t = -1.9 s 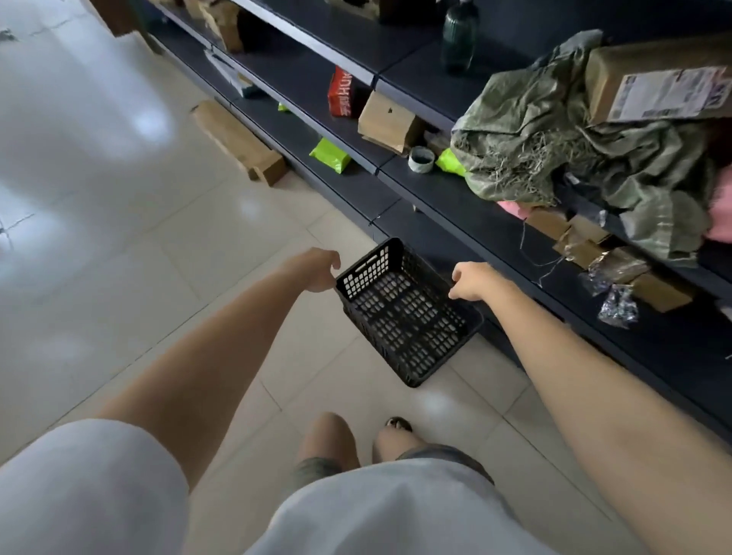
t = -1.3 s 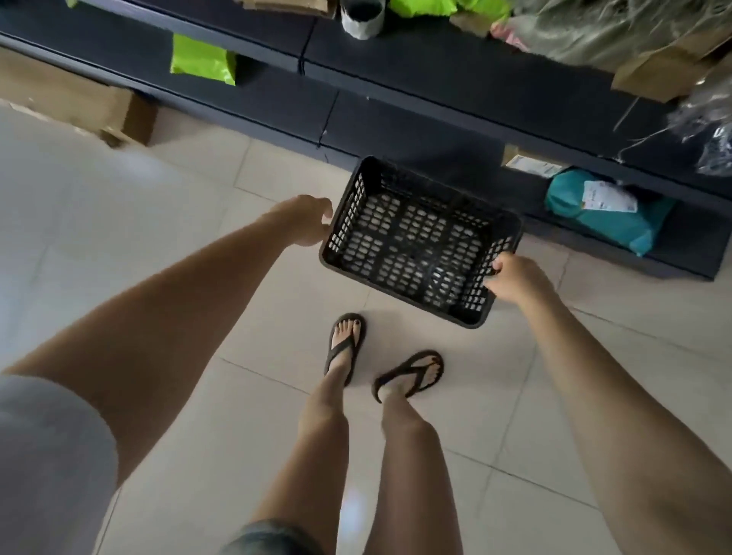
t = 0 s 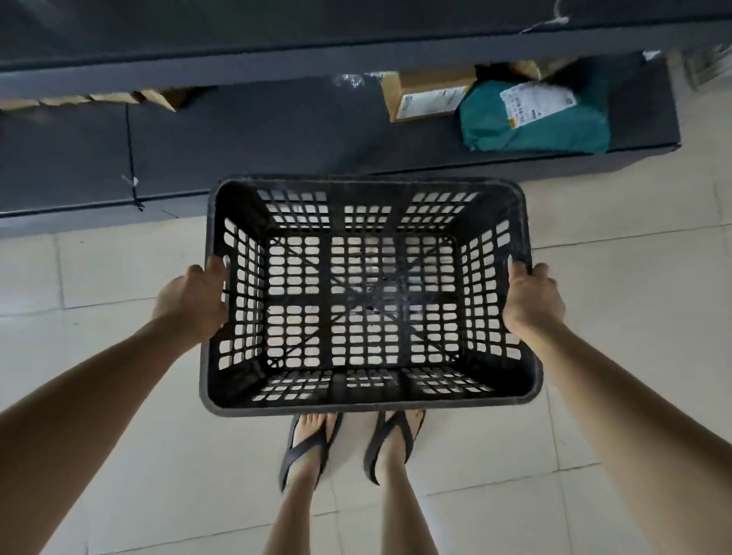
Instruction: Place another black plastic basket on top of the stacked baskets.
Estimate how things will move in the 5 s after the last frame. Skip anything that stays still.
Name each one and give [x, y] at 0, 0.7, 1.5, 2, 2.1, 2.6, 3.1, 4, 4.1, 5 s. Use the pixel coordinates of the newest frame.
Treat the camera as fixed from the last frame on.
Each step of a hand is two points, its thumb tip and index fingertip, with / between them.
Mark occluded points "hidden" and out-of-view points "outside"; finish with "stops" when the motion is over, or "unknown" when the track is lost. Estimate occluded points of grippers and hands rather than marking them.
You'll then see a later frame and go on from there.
black plastic basket: [368, 295] [644, 377] outside outside outside outside outside outside outside outside
left hand: [212, 299]/[213, 272] [503, 295]/[513, 209] unknown
right hand: [522, 302]/[519, 269] outside unknown

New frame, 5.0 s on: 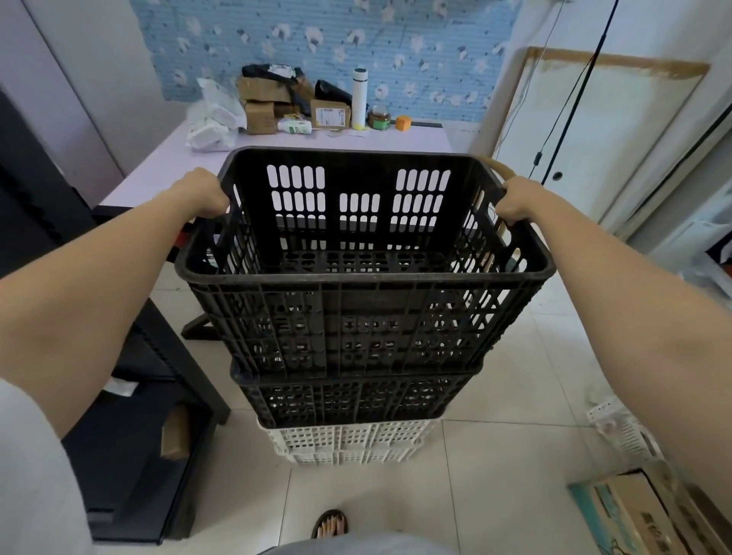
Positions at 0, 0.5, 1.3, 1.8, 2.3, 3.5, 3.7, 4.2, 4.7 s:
left hand: [219, 203]/[206, 203] [224, 201]/[205, 202] [270, 395]/[242, 356] [270, 392]/[248, 355] [265, 437]/[239, 397] [278, 431]/[264, 426] [273, 425]/[259, 419] [277, 432]/[255, 413] [296, 452]/[280, 442]
right hand: [513, 216]/[506, 211] [506, 213]/[501, 212] [462, 393]/[476, 348] [451, 377]/[474, 339] [442, 396]/[476, 365] [427, 415]/[438, 411] [422, 417]/[435, 414] [422, 423]/[437, 419] [400, 446]/[417, 434]

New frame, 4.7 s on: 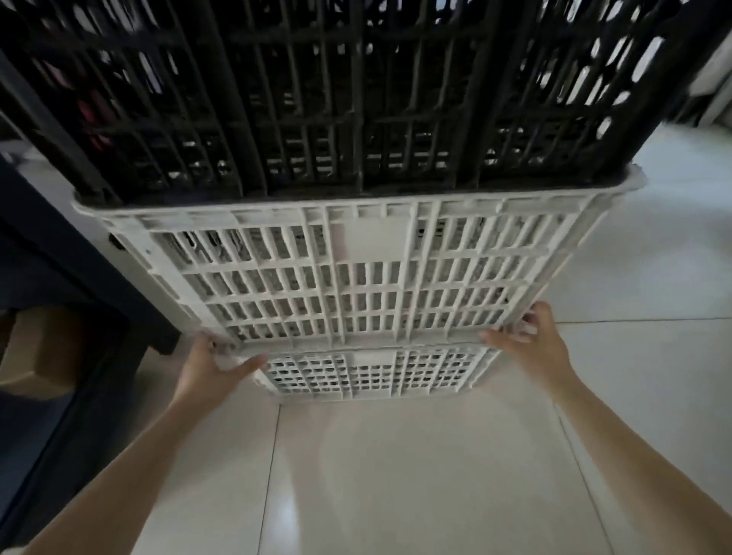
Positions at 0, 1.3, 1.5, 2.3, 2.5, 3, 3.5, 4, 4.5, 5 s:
black plastic basket: [363, 44] [363, 44] [363, 44] [363, 44] [363, 44] [363, 44] [412, 28] [432, 30] outside outside
black plastic basket: [355, 97] [355, 97] [355, 97] [355, 97] [355, 97] [355, 97] [389, 228] [388, 210] [382, 178] [374, 173]
white plastic basket: [364, 269] [364, 269] [364, 269] [364, 269] [364, 269] [364, 269] [365, 260] [355, 232] [363, 184] [364, 183]
white plastic basket: [372, 372] [372, 372] [372, 372] [372, 372] [372, 372] [372, 372] [372, 359] [366, 338] [370, 299] [368, 300]
left hand: [264, 357]/[231, 342] [261, 353]/[234, 345] [259, 357]/[231, 345] [207, 362]/[157, 305] [88, 275]/[15, 186] unknown
right hand: [480, 332]/[513, 307] [462, 352]/[500, 324] [455, 350]/[501, 326] [493, 355]/[525, 315] [591, 294]/[611, 238] unknown

